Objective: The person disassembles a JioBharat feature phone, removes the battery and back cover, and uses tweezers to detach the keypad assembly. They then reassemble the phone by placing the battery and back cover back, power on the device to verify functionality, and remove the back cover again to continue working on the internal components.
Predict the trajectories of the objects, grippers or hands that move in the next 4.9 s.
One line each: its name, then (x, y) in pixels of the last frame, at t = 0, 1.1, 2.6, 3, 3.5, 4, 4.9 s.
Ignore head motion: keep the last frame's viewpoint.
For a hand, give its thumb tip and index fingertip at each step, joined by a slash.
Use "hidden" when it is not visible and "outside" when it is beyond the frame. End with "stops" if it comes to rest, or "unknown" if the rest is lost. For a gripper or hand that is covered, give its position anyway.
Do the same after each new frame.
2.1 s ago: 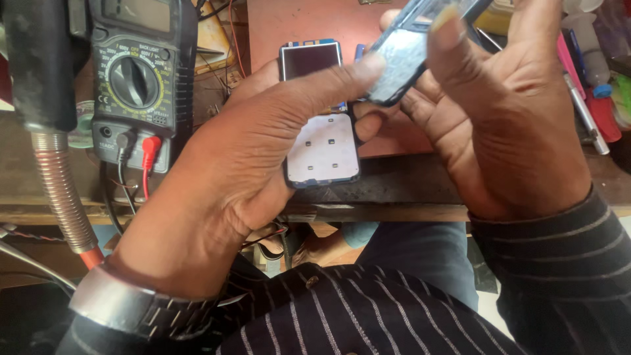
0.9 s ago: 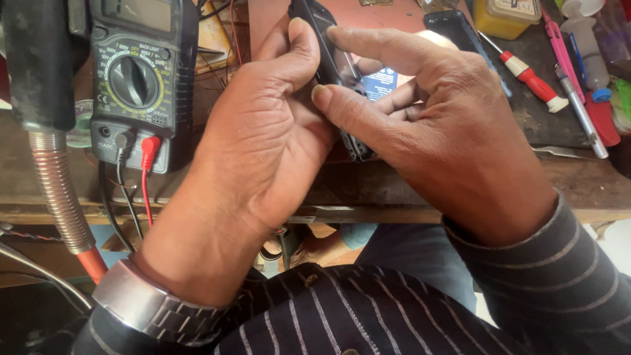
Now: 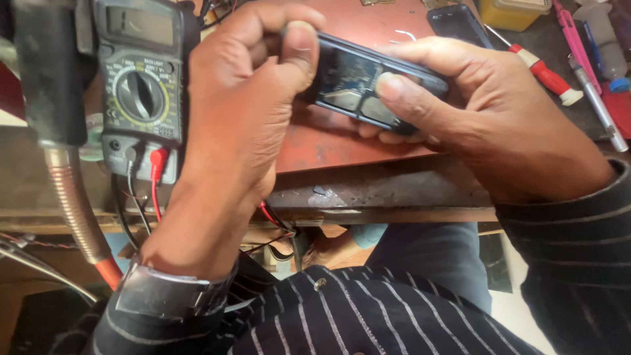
black JioBharat feature phone: (367, 85) (373, 48) (355, 82) (352, 97) (289, 59) (308, 56) (329, 57)
flat phone battery: (364, 56) (364, 56) (364, 56) (364, 56) (364, 56) (381, 76) (455, 3)
left hand: (313, 36)/(317, 30) (339, 63)/(340, 47) (337, 64)/(339, 40) (341, 77)/(340, 66) (285, 45)/(299, 35) (264, 23)/(288, 13) (299, 48)/(306, 16)
right hand: (388, 91)/(362, 74) (411, 75)/(410, 40) (408, 61)/(415, 40) (406, 37)/(390, 32) (482, 6)/(478, 13) (378, 109)/(388, 41) outside

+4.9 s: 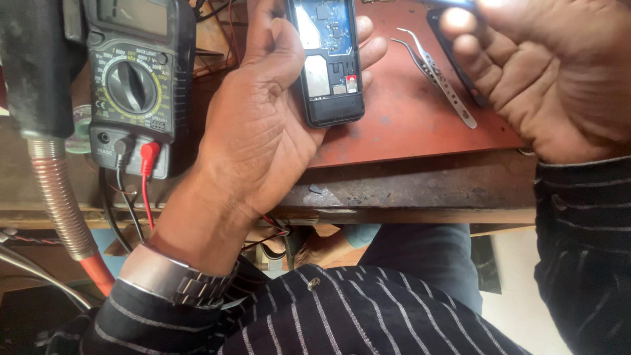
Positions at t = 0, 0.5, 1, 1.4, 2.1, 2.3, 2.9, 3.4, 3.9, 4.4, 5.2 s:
black JioBharat feature phone: (327, 54) (350, 64) (350, 66) (348, 67) (345, 67) (344, 67) (344, 65) (342, 60) (351, 61) (362, 69) (363, 88)
flat phone battery: (456, 4) (461, 25) (450, 33) (379, 50) (366, 56) (368, 57) (364, 60) (346, 60) hidden hidden hidden
left hand: (296, 44)/(305, 12) (318, 27)/(356, 15) (311, 36)/(348, 13) (316, 33)/outside (317, 31)/outside (316, 32)/outside (314, 29)/outside (309, 28)/outside (348, 33)/outside (351, 59)/outside outside/(352, 11)
right hand: (499, 1)/outside (489, 4)/(471, 17) (455, 18)/(434, 34) (398, 24)/(405, 37) (358, 69)/(379, 19) (366, 69)/(411, 37) (359, 65)/(379, 18) (337, 97)/(337, 47) (374, 89)/(361, 74) (397, 87)/(371, 79) (396, 102)/(380, 95)

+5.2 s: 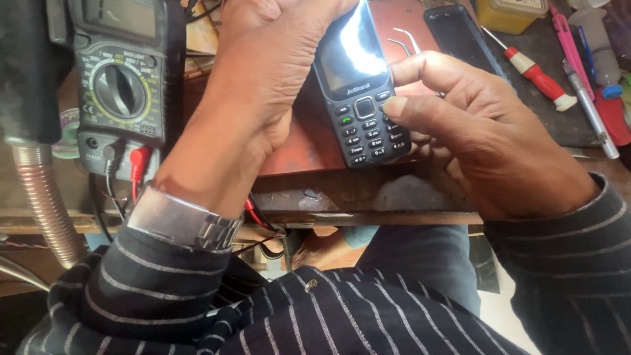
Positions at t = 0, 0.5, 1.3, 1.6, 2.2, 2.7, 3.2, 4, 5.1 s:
black JioBharat feature phone: (359, 89) (356, 88) (364, 76) (364, 78) (364, 76) (360, 92) (356, 100) (356, 104) (342, 137)
left hand: outside/(348, 11) outside (374, 142)/outside (374, 140)/outside (370, 145)/outside (362, 153)/outside (354, 147)/outside (353, 147)/(319, 1) (342, 174)/(301, 46)
right hand: (393, 103)/(377, 95) (391, 104)/(375, 91) (401, 87)/(379, 78) (401, 92)/(381, 81) (400, 96)/(380, 84) (397, 116)/(376, 106) (392, 128)/(378, 111) (390, 131)/(377, 112) (377, 156)/(360, 141)

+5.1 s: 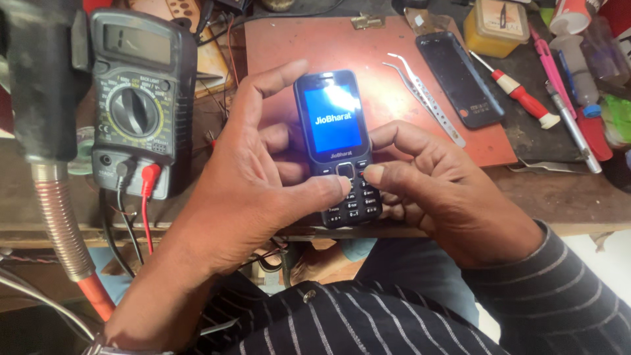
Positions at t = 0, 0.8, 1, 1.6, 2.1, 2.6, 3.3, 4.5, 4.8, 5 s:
black JioBharat feature phone: (340, 152) (337, 140) (339, 110) (330, 103) stops
left hand: (341, 188)/(301, 67) (339, 179)/(298, 37) (334, 154)/(287, 12) (330, 138)/(280, 5) (330, 141)/(280, 7) (329, 143)/(280, 12) (328, 141)/(281, 17) (320, 133)/(287, 25) (319, 133)/(286, 29) (318, 131)/(288, 31)
right hand: (374, 170)/(358, 156) (377, 158)/(359, 139) (376, 138)/(360, 118) (366, 123)/(351, 106) (367, 116)/(347, 104) (365, 114)/(348, 103) stops

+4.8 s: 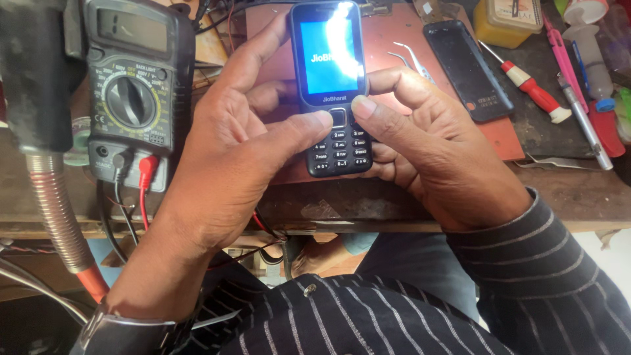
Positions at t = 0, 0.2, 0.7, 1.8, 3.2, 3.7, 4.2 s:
left hand: (322, 125)/(289, 16) (321, 123)/(291, 18) (320, 126)/(291, 18) (320, 131)/(286, 4) (318, 132)/(285, 10) (321, 133)/(292, 4) (324, 130)/(297, 6)
right hand: (365, 104)/(349, 96) (366, 106)/(348, 96) (366, 107)/(347, 98) (363, 115)/(350, 101) stops

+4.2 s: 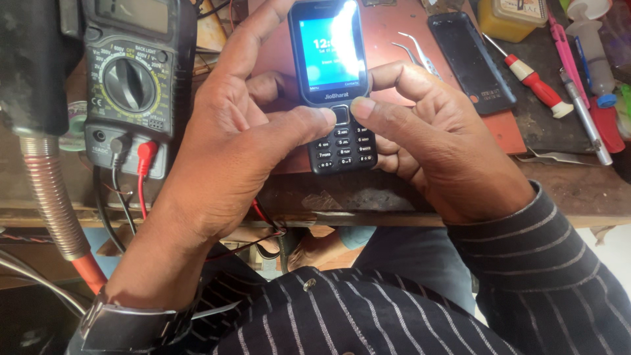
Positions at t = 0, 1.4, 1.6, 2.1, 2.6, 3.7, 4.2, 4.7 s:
right hand: (365, 106)/(355, 90) (363, 109)/(357, 89) (363, 109)/(355, 88) (364, 110)/(357, 87) (360, 122)/(357, 87) (367, 124)/(362, 88) (364, 117)/(356, 89) (364, 118)/(359, 89)

